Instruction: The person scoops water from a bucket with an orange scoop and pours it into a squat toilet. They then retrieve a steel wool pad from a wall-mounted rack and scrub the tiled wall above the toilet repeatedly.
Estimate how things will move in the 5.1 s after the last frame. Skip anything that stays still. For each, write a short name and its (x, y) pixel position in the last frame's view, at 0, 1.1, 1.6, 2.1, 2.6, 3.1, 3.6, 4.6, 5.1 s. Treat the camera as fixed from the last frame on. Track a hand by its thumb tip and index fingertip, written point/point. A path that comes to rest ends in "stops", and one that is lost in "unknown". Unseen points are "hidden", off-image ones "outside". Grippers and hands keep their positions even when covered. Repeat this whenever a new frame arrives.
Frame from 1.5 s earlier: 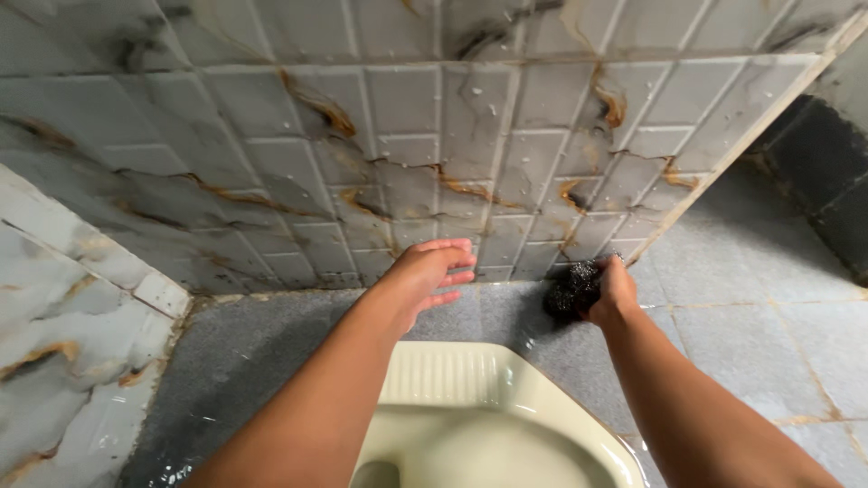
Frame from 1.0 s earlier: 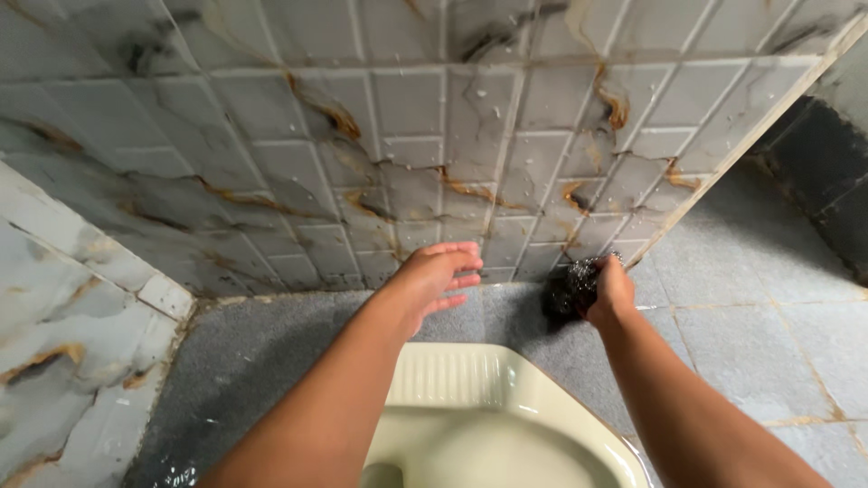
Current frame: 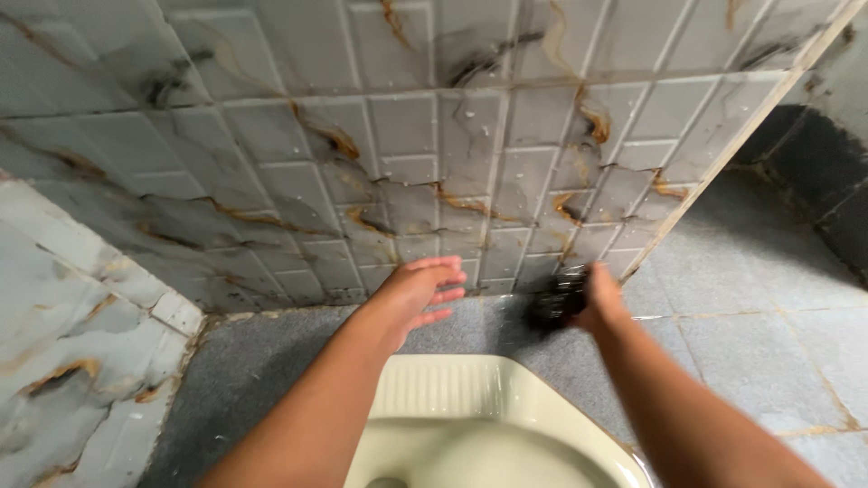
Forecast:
steel wool pad: (562, 300) (559, 278) (563, 292) (489, 295) (501, 283) (497, 299) (520, 295) (524, 301) (538, 287)
left hand: (451, 271)/(459, 264) (463, 269)/(469, 261) (453, 270)/(458, 261) (453, 271)/(459, 261) (445, 266)/(451, 257) (430, 262)/(437, 255) (434, 267)/(441, 259) (434, 267)/(441, 260) (443, 266)/(449, 257)
right hand: (581, 263)/(569, 269) (581, 247)/(573, 252) (592, 254)/(583, 257) (515, 263)/(508, 268) (516, 257)/(512, 259) (520, 263)/(513, 268) (540, 260)/(532, 268) (540, 270)/(536, 275) (576, 248)/(569, 253)

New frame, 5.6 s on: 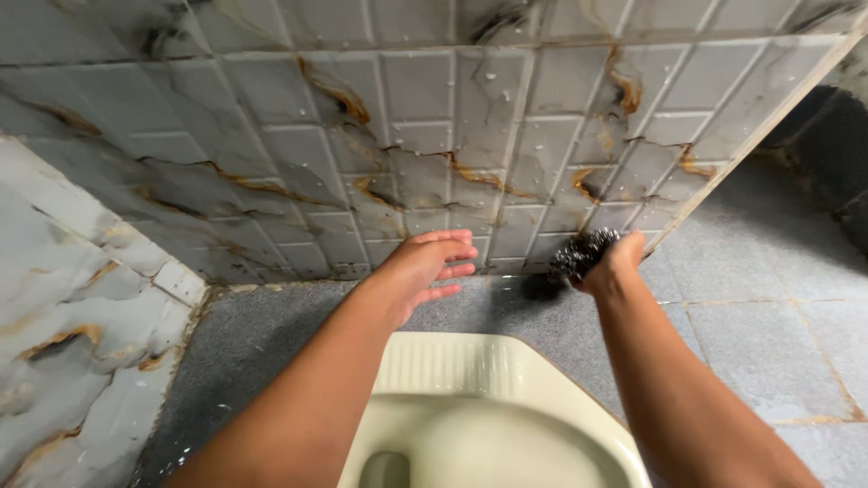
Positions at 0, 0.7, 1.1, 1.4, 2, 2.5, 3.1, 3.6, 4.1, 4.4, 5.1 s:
steel wool pad: (583, 255) (609, 186) (605, 213) (623, 187) (593, 191) (611, 236) (621, 222) (635, 217) (624, 229) (629, 225) (641, 211)
left hand: (462, 248)/(469, 240) (463, 233)/(470, 225) (470, 228)/(476, 219) (476, 223)/(482, 212) (484, 213)/(492, 203) (480, 220)/(489, 210) (483, 218)/(490, 210) (488, 220)/(494, 211) (483, 197)/(490, 190) (483, 199)/(489, 193) (477, 184)/(484, 186)
right hand: (616, 224)/(602, 235) (635, 175)/(638, 189) (634, 187)/(643, 200) (637, 170)/(649, 176) (617, 176)/(638, 179) (644, 194)/(652, 199) (661, 191)/(654, 201) (672, 186)/(663, 196) (658, 190)/(656, 203) (664, 181)/(662, 197) (676, 163)/(673, 180)

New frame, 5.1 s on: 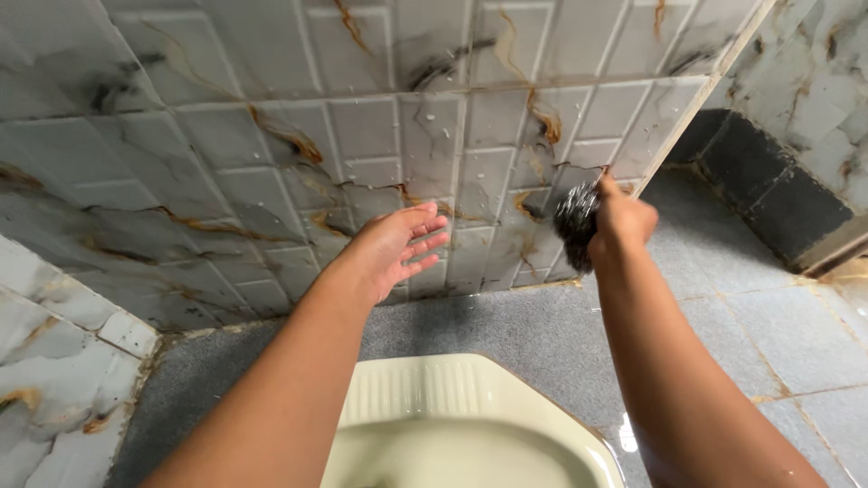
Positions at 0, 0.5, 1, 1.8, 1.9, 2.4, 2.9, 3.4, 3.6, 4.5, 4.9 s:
steel wool pad: (578, 222) (580, 205) (584, 190) (622, 179) (622, 158) (628, 149) (654, 149) (639, 149) (648, 150) (617, 154) (618, 170)
left hand: (427, 207)/(434, 209) (426, 208)/(433, 209) (425, 209)/(432, 211) (429, 211)/(438, 209) (430, 213)/(440, 211) (421, 209)/(428, 207) (428, 210)/(433, 211) (425, 210)/(432, 211) (425, 210)/(432, 210) (437, 194)/(445, 191) (435, 189)/(442, 188)
right hand: (601, 178)/(601, 193) (612, 171)/(610, 185) (622, 158)/(617, 166) (649, 153)/(654, 158) (651, 136)/(655, 139) (662, 124)/(670, 132) (671, 129)/(682, 135) (666, 128)/(675, 136) (665, 133)/(677, 140) (639, 139)/(642, 148) (644, 143)/(658, 152)

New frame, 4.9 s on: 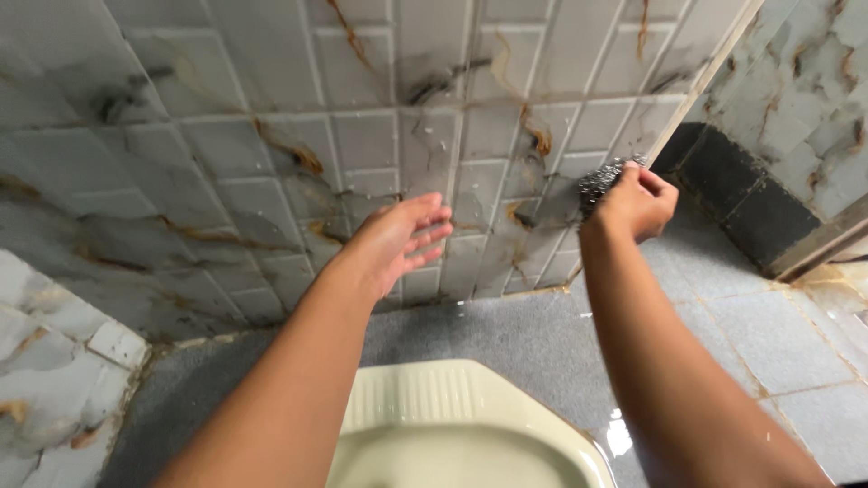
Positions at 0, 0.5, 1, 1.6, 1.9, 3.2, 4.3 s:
steel wool pad: (605, 183) (574, 204) (602, 191) (610, 183) (611, 180) (617, 162) (604, 184)
right hand: (629, 158)/(641, 166) (583, 187)/(607, 192) (627, 172)/(638, 173) (617, 175)/(643, 158) (610, 182)/(636, 163) (628, 154)/(661, 128) (623, 162)/(649, 151)

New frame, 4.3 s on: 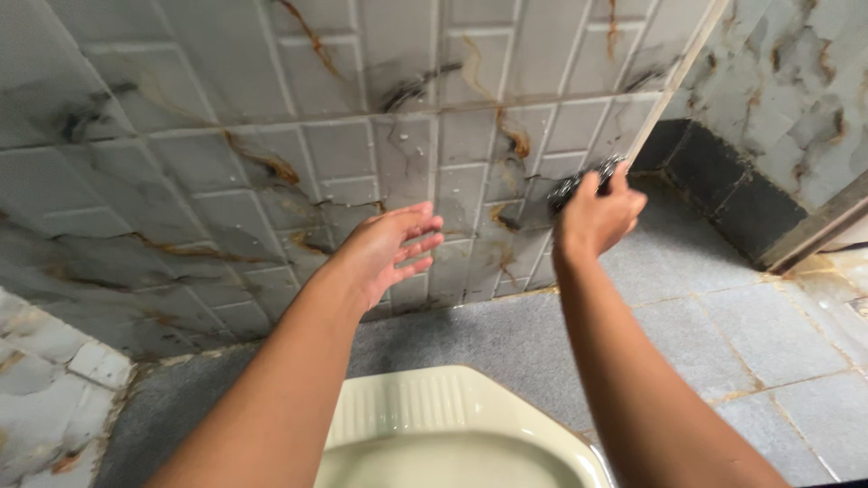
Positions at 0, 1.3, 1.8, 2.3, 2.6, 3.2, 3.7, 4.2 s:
steel wool pad: (586, 182) (599, 139) (579, 158) (579, 186) (579, 188) (572, 204) (582, 186) (565, 200)
right hand: (604, 160)/(630, 147) (604, 125)/(636, 106) (577, 165)/(616, 145) (576, 189)/(608, 179) (589, 180)/(606, 179) (587, 186)/(601, 186) (593, 181)/(615, 175) (582, 179)/(606, 173)

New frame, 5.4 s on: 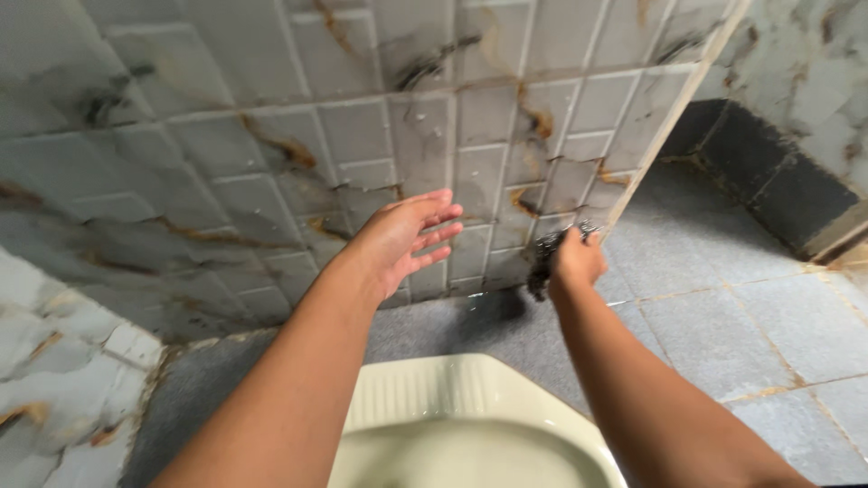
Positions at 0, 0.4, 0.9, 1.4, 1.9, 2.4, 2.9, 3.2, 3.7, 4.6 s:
steel wool pad: (553, 255) (586, 199) (564, 182) (556, 136) (563, 131) (536, 178) (526, 180) (521, 190) (533, 172) (506, 189)
left hand: (441, 201)/(449, 196) (440, 213)/(450, 207) (445, 210)/(454, 208) (438, 208)/(445, 206) (420, 201)/(428, 201) (426, 199)/(434, 196) (420, 192)/(428, 193) (423, 195)/(431, 194) (422, 196)/(430, 195) (418, 180)/(428, 181)
right hand: (574, 221)/(594, 224) (586, 197)/(618, 188) (570, 180)/(593, 174) (557, 140)/(577, 134) (566, 134)/(584, 127) (546, 161)/(557, 156) (539, 164)/(549, 156) (537, 162)/(549, 154) (536, 170)/(545, 163) (518, 173)/(527, 163)

